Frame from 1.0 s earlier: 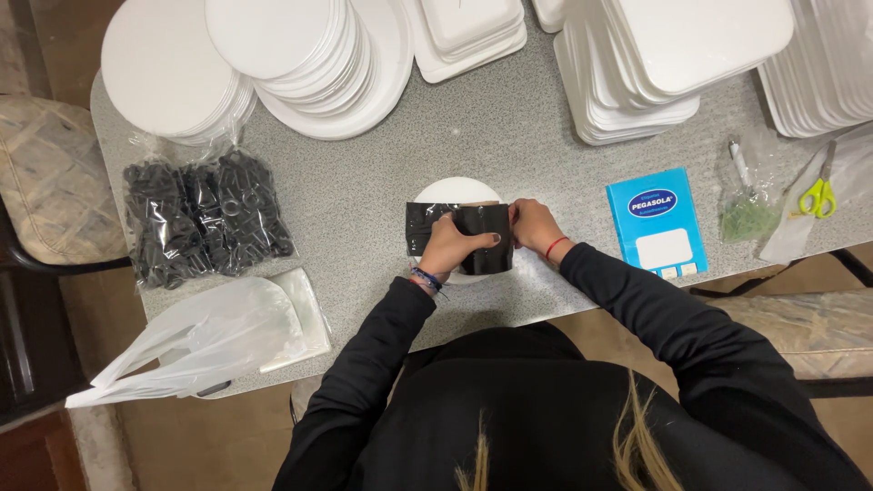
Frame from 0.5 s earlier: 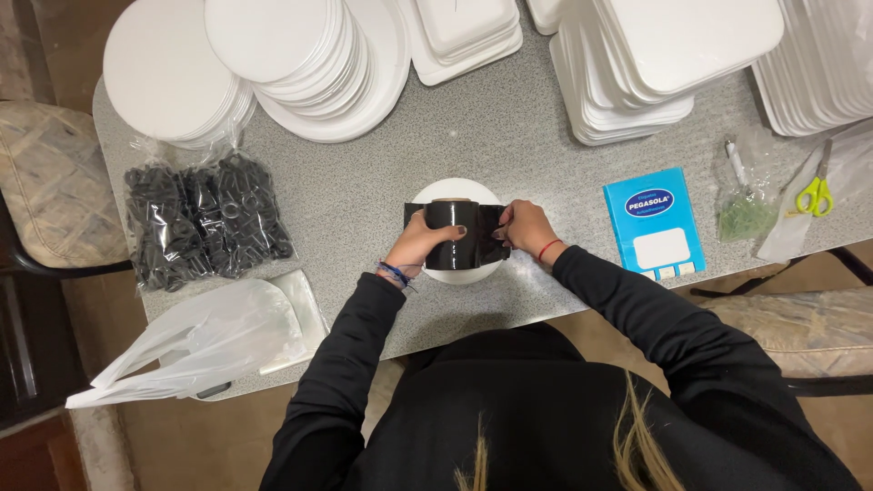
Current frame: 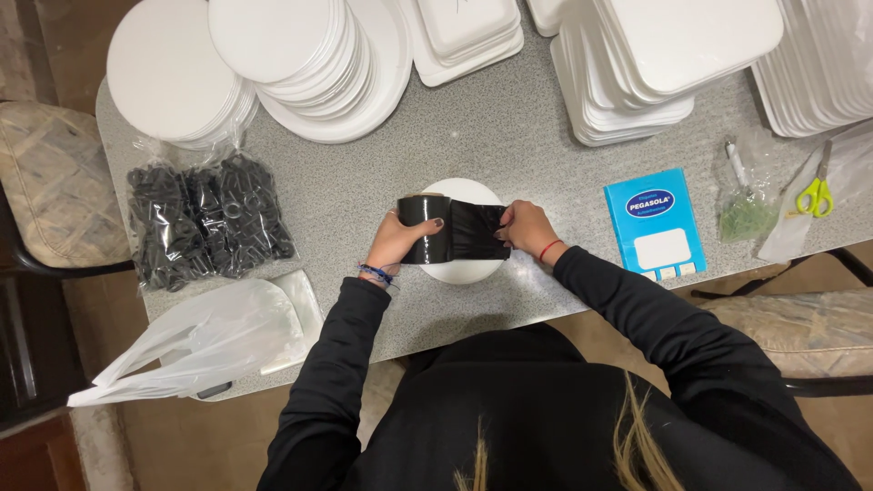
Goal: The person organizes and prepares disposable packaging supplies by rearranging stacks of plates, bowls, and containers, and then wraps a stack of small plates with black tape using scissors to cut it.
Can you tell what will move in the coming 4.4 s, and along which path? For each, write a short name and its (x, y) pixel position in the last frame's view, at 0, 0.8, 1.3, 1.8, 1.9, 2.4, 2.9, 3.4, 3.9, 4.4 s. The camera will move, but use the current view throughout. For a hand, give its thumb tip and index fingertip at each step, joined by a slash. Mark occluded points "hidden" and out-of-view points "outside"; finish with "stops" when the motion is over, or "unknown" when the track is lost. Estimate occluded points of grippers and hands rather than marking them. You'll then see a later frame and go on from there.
yellow-green handled scissors: (817, 187) (822, 177) (830, 174) (800, 224) (676, 250) (471, 297) (452, 285) (452, 275) (450, 262) (448, 246)
right hand: (496, 234)/(506, 225) (837, 185)/(841, 187) (820, 196)/(844, 203) (787, 230)/(781, 234) (683, 247)/(663, 248) (485, 304)/(482, 333) (462, 295)/(459, 318) (461, 284)/(458, 305) (459, 272)/(458, 290) (454, 254)/(459, 279)

